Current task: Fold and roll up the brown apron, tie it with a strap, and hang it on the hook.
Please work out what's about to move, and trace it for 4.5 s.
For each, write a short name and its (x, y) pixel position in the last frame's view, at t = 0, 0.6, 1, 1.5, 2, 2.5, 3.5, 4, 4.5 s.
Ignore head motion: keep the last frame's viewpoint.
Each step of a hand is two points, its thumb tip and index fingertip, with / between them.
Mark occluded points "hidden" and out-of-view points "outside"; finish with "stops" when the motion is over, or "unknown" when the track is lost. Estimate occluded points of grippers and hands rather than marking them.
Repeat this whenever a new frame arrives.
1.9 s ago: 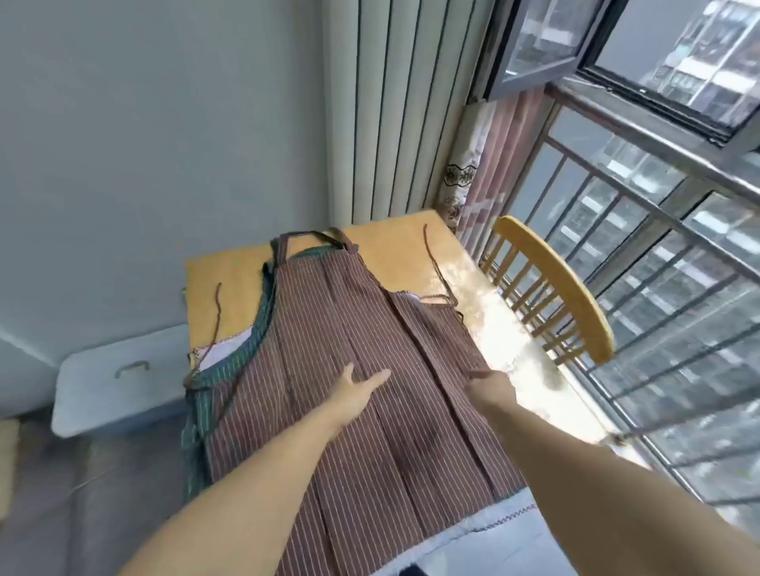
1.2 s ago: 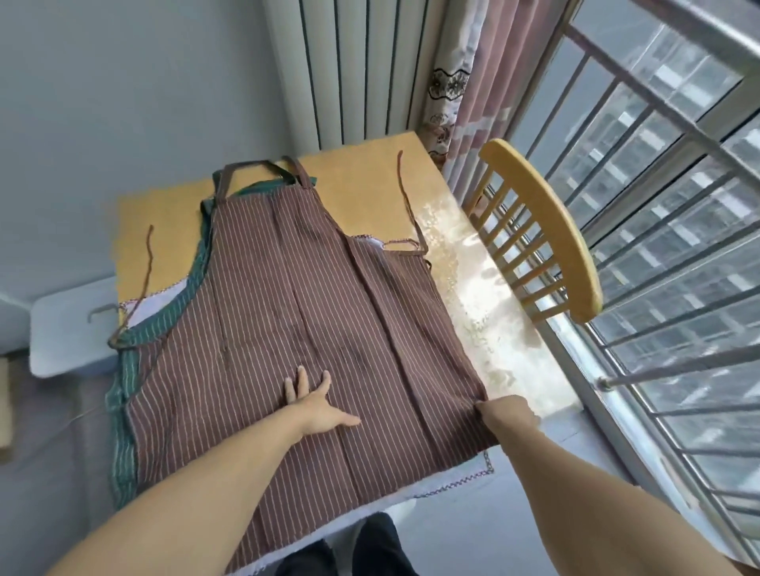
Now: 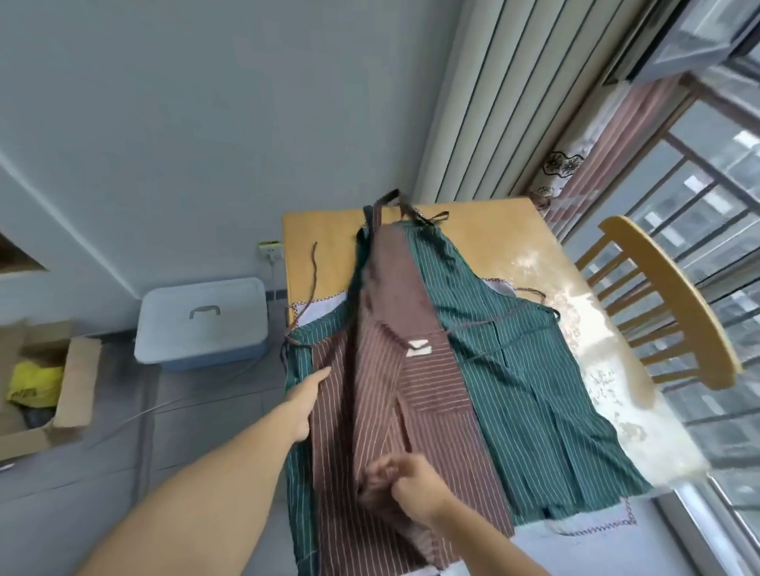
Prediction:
brown striped apron: (398, 404) (384, 406) (388, 413) (392, 403) (393, 401) (392, 393) (397, 360) (397, 345) (399, 342)
left hand: (339, 369)/(327, 390) (306, 354)/(307, 352) (379, 391)/(371, 356) (316, 360)/(317, 342) (324, 337)/(325, 340) (280, 331)/(290, 353) (366, 332)/(344, 314) (357, 328)/(346, 321) (354, 319)/(346, 319)
right hand: (413, 490)/(381, 481) (359, 555)/(350, 519) (455, 446)/(468, 421) (470, 402)/(465, 406) (435, 349)/(441, 350) (445, 339)/(455, 338) (455, 320)/(450, 315) (417, 257)/(416, 260) (409, 239)/(419, 248)

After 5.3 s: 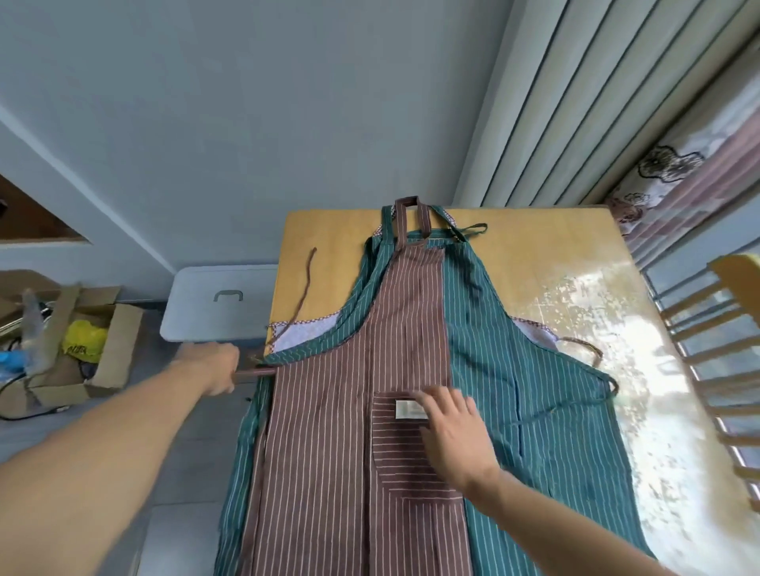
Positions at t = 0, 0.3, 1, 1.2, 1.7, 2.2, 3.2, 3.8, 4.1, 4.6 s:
brown striped apron: (374, 422) (361, 450) (329, 505) (295, 502) (311, 487) (303, 478) (336, 475) (334, 416) (327, 407) (328, 417)
left hand: (226, 385)/(225, 372) (144, 387)/(147, 361) (350, 509)/(357, 491) (287, 436)/(315, 444) (271, 464)/(270, 444) (279, 482)/(267, 410) (314, 416)/(320, 397) (350, 341)/(350, 346) (315, 313)/(307, 320) (236, 371)/(224, 386)
right hand: (422, 432)/(414, 393) (435, 526)/(470, 480) outside/(352, 555) outside/(262, 542) outside/(360, 558) outside/(341, 540) (396, 482)/(405, 441) (385, 298)/(378, 296) (350, 274)/(357, 260) (349, 338)/(365, 321)

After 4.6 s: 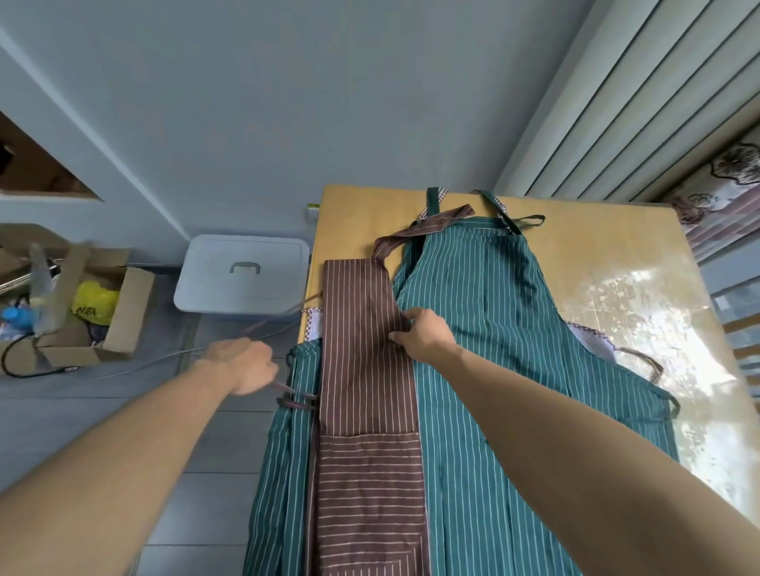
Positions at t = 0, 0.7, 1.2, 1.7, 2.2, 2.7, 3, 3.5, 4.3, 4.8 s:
brown striped apron: (368, 416) (370, 478) (359, 525) outside (363, 570) (365, 535) (363, 539) (365, 537) stops
left hand: (273, 361)/(259, 377) (369, 448)/(365, 397) (394, 557)/(398, 517) outside (328, 537)/(337, 553) (349, 443)/(322, 416) (358, 431)/(343, 429) (362, 421)/(351, 394) (362, 406)/(349, 381) (353, 404)/(341, 378)
right hand: (392, 332)/(406, 315) (390, 517)/(420, 500) outside outside (439, 460)/(399, 494) (412, 428)/(425, 390) (411, 409)/(427, 413) (406, 411)/(419, 406) (400, 422)/(429, 399) (385, 483)/(401, 474)

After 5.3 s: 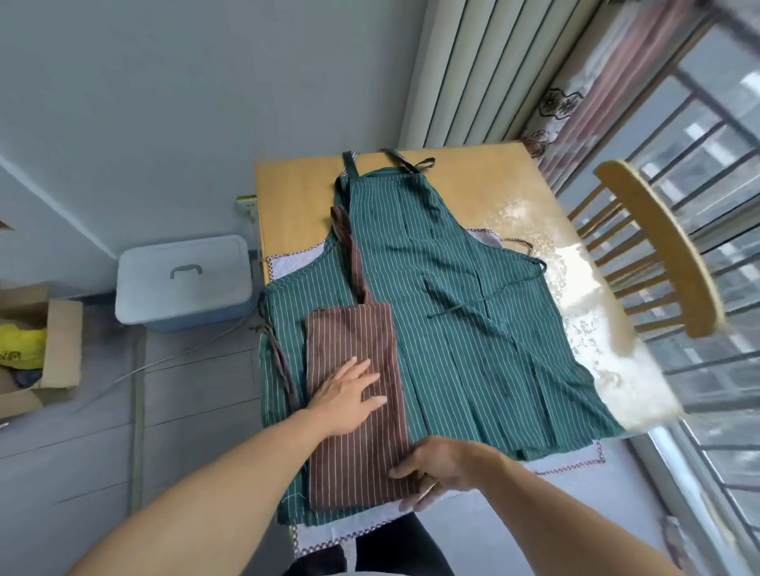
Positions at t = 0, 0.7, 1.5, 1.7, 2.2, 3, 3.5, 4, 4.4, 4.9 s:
brown striped apron: (356, 404) (347, 375) (356, 364) (355, 364) (355, 364) (356, 363) (369, 370) (353, 369) (350, 369) (347, 370)
left hand: (384, 398)/(379, 372) (335, 410)/(324, 413) (324, 354)/(315, 327) (324, 343)/(316, 327) (320, 332)/(318, 333) (335, 364)/(330, 333) (331, 381)/(354, 349) (375, 332)/(350, 343) (324, 357)/(325, 344) (349, 325)/(335, 318)
right hand: (390, 474)/(394, 472) (388, 355)/(385, 354) (377, 320)/(382, 317) (379, 318)/(383, 319) (372, 354)/(386, 321) (377, 366)/(404, 348) (390, 382)/(395, 365) (355, 415)/(356, 354) (349, 411)/(338, 380) (358, 406)/(328, 386)

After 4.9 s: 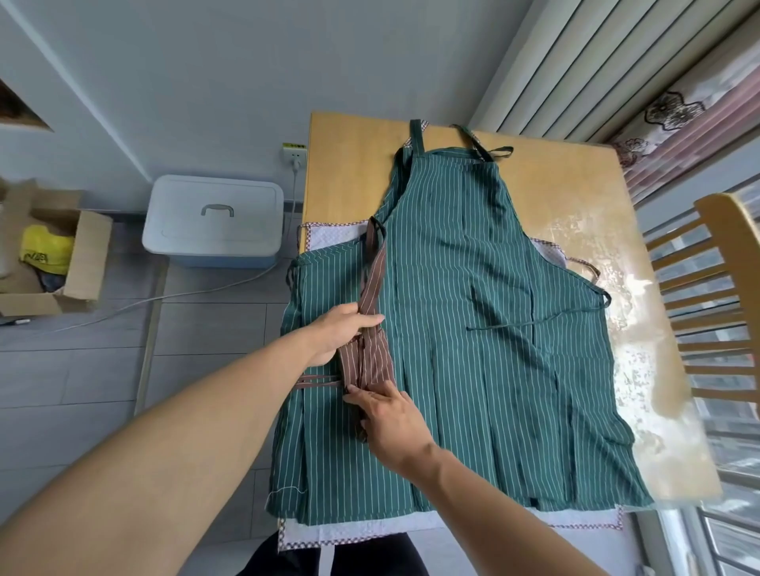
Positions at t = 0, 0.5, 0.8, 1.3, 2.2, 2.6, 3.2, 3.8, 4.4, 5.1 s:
brown striped apron: (368, 371) (365, 379) (371, 389) (374, 383) (369, 376) (366, 376) (362, 383) (364, 360) (360, 362) (366, 355)
left hand: (382, 323)/(365, 309) (352, 346)/(345, 314) (350, 354)/(349, 339) (350, 347)/(350, 338) (355, 321)/(347, 328) (344, 320)/(340, 325) (333, 328)/(329, 323) (351, 416)/(361, 362) (356, 365)/(353, 347) (361, 338)/(345, 325)
right hand: (373, 412)/(345, 382) (365, 361)/(379, 324) (372, 341)/(375, 340) (375, 341)/(373, 325) (346, 442)/(358, 374) (348, 425)/(378, 368) (402, 422)/(359, 388) (369, 371)/(378, 369) (359, 349)/(367, 355) (369, 340)/(388, 360)

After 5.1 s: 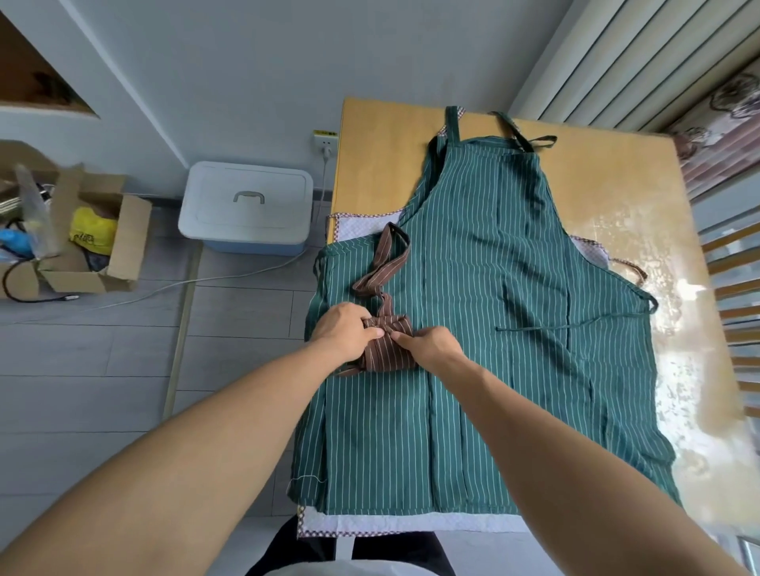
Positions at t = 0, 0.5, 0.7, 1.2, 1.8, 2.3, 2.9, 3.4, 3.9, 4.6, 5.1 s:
brown striped apron: (387, 344) (388, 323) (417, 333) (617, 412) outside outside outside outside outside outside outside
left hand: (383, 327)/(368, 313) (374, 313)/(377, 307) (405, 326)/(403, 310) (697, 498)/(616, 301) outside outside/(737, 264) outside outside outside outside outside
right hand: (391, 330)/(409, 350) (380, 292)/(396, 297) (413, 295)/(428, 303) (592, 352)/(622, 339) outside outside outside outside outside outside outside

